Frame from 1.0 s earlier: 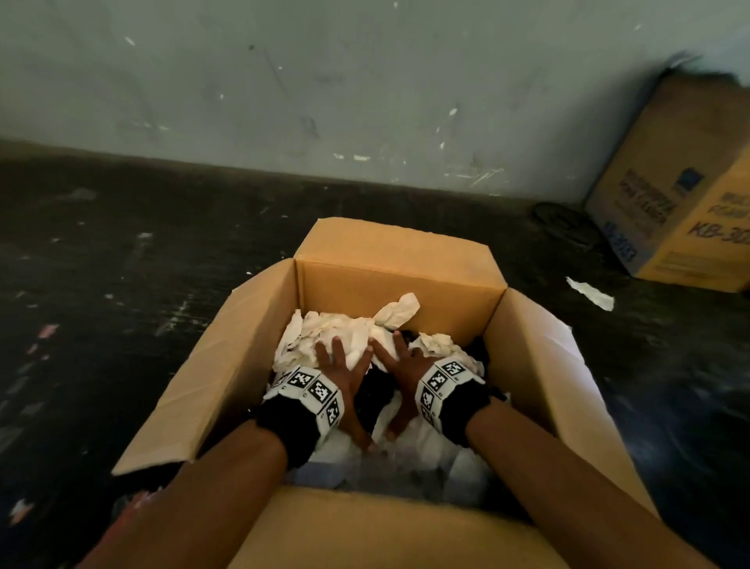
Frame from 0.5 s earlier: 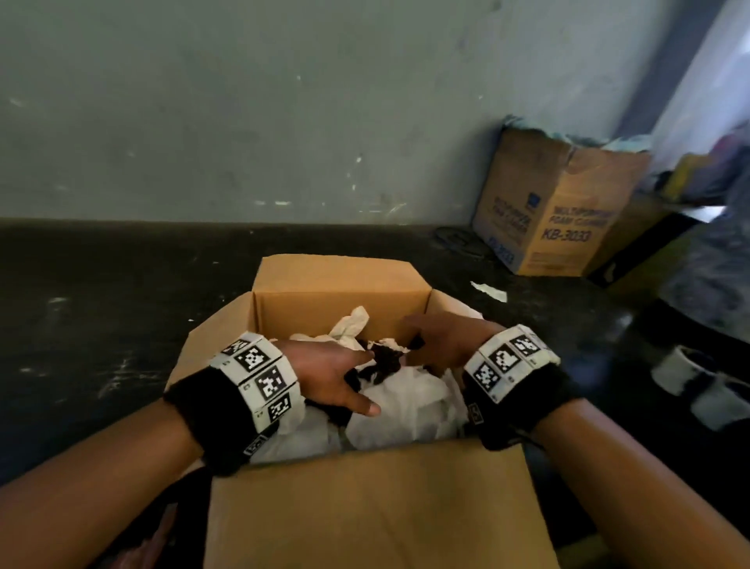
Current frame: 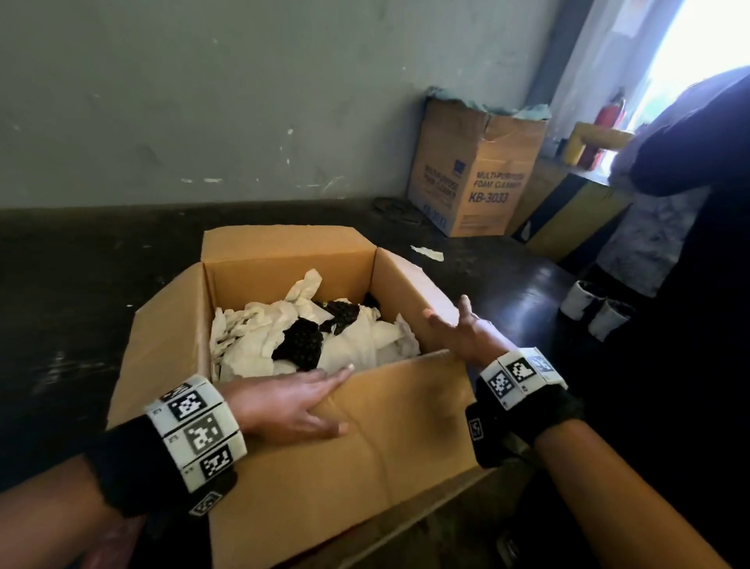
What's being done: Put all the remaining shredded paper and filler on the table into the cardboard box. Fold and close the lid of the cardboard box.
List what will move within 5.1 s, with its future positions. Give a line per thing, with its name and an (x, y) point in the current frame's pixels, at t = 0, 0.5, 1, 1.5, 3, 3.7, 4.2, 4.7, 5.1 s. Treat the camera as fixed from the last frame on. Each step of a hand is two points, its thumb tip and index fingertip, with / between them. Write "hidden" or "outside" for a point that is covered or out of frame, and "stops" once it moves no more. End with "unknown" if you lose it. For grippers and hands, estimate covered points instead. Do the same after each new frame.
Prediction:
brown Glodway cardboard box: (311, 370) (305, 367) (304, 363) (323, 362) (284, 315) (316, 386) (316, 388) (317, 386) (304, 374)
left hand: (355, 431)/(357, 362) (260, 439)/(275, 384) (229, 458)/(149, 385) (256, 449)/(263, 373) (230, 274)/(164, 191) (232, 376)/(228, 318) outside/(317, 447) outside/(323, 458) (243, 472)/(293, 337)
right hand: (425, 312)/(463, 299) (389, 308)/(427, 247) (327, 356)/(346, 378) (309, 385)/(306, 393) (327, 239)/(351, 178) (350, 331)/(350, 297) (374, 556)/(318, 429) (384, 560)/(321, 431) (396, 421)/(341, 309)

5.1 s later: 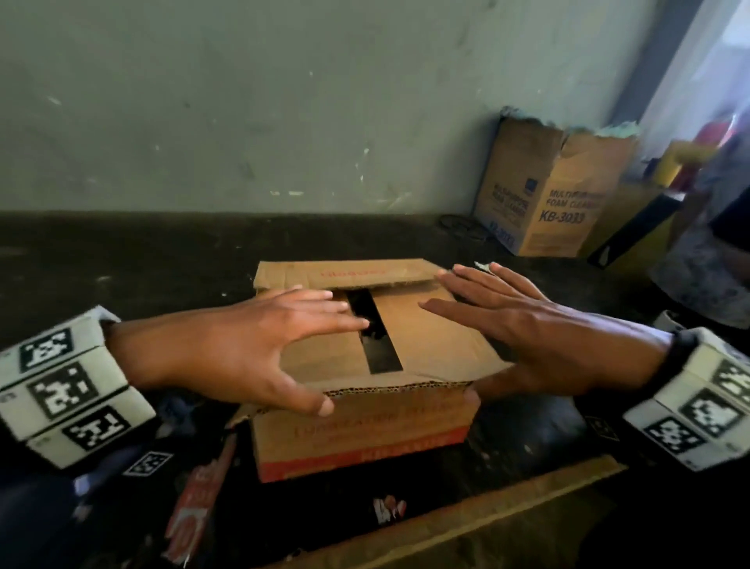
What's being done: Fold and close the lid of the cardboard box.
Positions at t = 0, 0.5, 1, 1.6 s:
brown Glodway cardboard box: (369, 364) (370, 347) (336, 334) (288, 323)
left hand: (335, 409)/(378, 311) (312, 323)/(304, 267) (276, 319)/(260, 291) (226, 292)/(211, 274)
right hand: (461, 398)/(417, 294) (424, 315)/(428, 264) (384, 304)/(396, 277) (337, 291)/(357, 268)

